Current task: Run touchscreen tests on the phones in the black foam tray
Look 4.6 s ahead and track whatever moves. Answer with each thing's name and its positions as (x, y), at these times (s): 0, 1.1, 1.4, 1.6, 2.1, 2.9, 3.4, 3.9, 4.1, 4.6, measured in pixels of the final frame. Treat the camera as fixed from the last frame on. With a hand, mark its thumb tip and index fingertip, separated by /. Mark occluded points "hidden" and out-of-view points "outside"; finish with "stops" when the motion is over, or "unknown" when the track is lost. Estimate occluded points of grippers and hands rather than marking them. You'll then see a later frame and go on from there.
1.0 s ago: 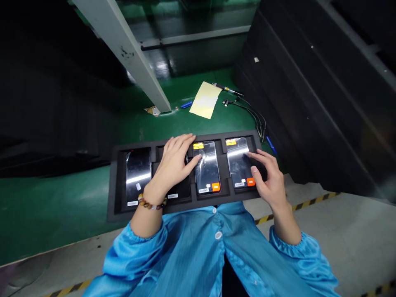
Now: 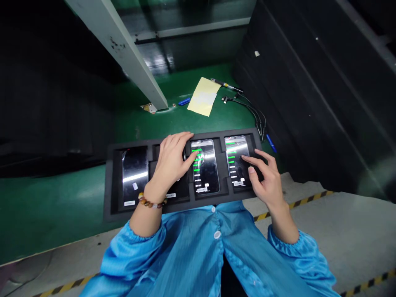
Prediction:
left hand: (197, 152)/(195, 136) (199, 150)/(194, 137) (199, 151)/(194, 137) (202, 156)/(195, 137) (199, 152)/(195, 136) (202, 162)/(195, 136) (200, 159)/(195, 135) (203, 165)/(196, 136) (203, 170)/(196, 137) (201, 159)/(196, 137)
right hand: (251, 169)/(244, 159) (247, 169)/(242, 156) (249, 169)/(242, 156) (250, 170)/(242, 160) (250, 170)/(242, 159) (253, 170)/(244, 162) (253, 171)/(243, 163) (251, 173)/(241, 167) (250, 173)/(241, 168) (257, 166)/(251, 156)

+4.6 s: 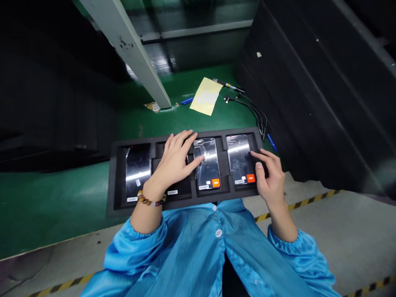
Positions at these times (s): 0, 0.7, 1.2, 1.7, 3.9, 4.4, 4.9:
black foam tray of phones: (187, 170) (192, 170) (189, 187) (280, 44) outside outside outside
left hand: (203, 157)/(198, 135) (122, 172)/(115, 176) (100, 183)/(120, 179) (137, 128)/(169, 111) outside outside unknown
right hand: (259, 164)/(252, 154) (260, 153)/(263, 147) (317, 139)/(275, 142) outside/(290, 87) unknown

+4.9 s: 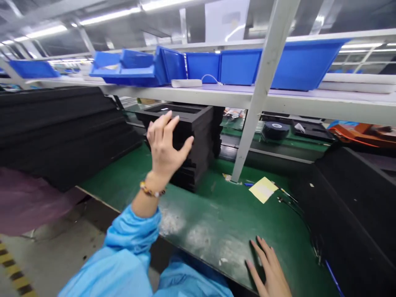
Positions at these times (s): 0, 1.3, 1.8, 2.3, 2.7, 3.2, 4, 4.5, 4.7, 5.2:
black foam tray of phones: (176, 113) hidden (250, 258) (262, 258) (243, 241) (242, 236) stops
orange-edged smartphone: hidden hidden (229, 160) (213, 206) (202, 218) (204, 215) (204, 212) (205, 212) (207, 214) (204, 216)
orange-edged smartphone: hidden hidden (236, 201) (238, 230) (226, 232) (229, 227) stops
dark smartphone: hidden hidden (250, 276) (273, 263) (256, 247) (257, 241) stops
dark smartphone: hidden hidden hidden outside (303, 272) (293, 251) (292, 251) (291, 250) (293, 252) (298, 268)

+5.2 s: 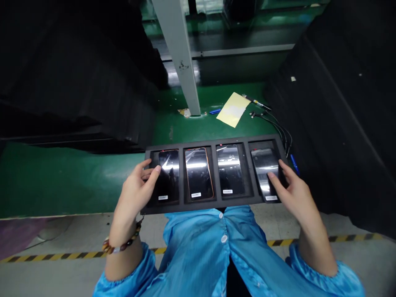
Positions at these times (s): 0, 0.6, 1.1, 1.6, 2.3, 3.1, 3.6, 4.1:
orange-edged smartphone: (168, 175) (169, 175) (168, 175) (162, 185) (166, 187) (169, 190) (170, 192) hidden
orange-edged smartphone: (199, 173) (199, 173) (199, 173) (199, 173) (195, 174) (200, 195) hidden hidden
dark smartphone: (231, 170) (230, 170) (231, 169) (236, 176) (237, 182) (237, 182) hidden hidden
left hand: (159, 167)/(151, 160) (163, 165)/(150, 159) (163, 167)/(156, 161) (163, 175)/(161, 174) (158, 172)/(150, 160) (157, 177)/(149, 164) (126, 189)/(123, 184) (71, 194)/(56, 193)
right hand: (270, 172)/(279, 160) (229, 183)/(242, 160) (231, 176)/(238, 157) (237, 180)/(245, 158) (200, 179)/(198, 160) (196, 195)/(206, 166) unknown

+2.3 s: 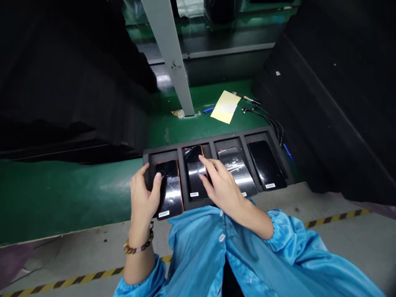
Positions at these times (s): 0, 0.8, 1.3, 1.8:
orange-edged smartphone: (197, 172) (203, 192) hidden hidden
left hand: (159, 175)/(149, 164) (158, 180)/(149, 168) (126, 197)/(122, 192) (64, 211)/(46, 212)
right hand: (203, 175)/(198, 157) (200, 192)/(206, 163) unknown

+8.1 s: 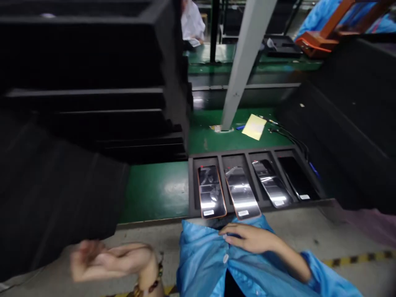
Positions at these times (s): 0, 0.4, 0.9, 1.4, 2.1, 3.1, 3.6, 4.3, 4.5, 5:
orange-edged smartphone: (211, 191) (211, 191) (210, 183) (211, 183) (212, 176) stops
orange-edged smartphone: (242, 192) (242, 192) (242, 192) (242, 192) (241, 184) (238, 180) stops
dark smartphone: (271, 183) (271, 183) (271, 183) (271, 183) (267, 177) (268, 172) stops
dark smartphone: (298, 178) (298, 178) (294, 172) stops
left hand: (144, 215)/(123, 207) (207, 184)/(202, 172) (218, 176)/(213, 163) (216, 175)/(213, 164) (246, 176)/(241, 163) (239, 189)/(242, 180) (216, 185)/(218, 182) (200, 171)/(198, 161) (201, 166)/(199, 158) (202, 174)/(204, 171)
right hand: (227, 242)/(220, 239) (313, 182)/(309, 171) (290, 180)/(296, 166) (289, 178)/(295, 165) (263, 184)/(268, 168) (315, 189)/(311, 179) (280, 181)/(269, 172) (313, 166)/(303, 157) (308, 165)/(301, 155) (281, 175)/(270, 166)

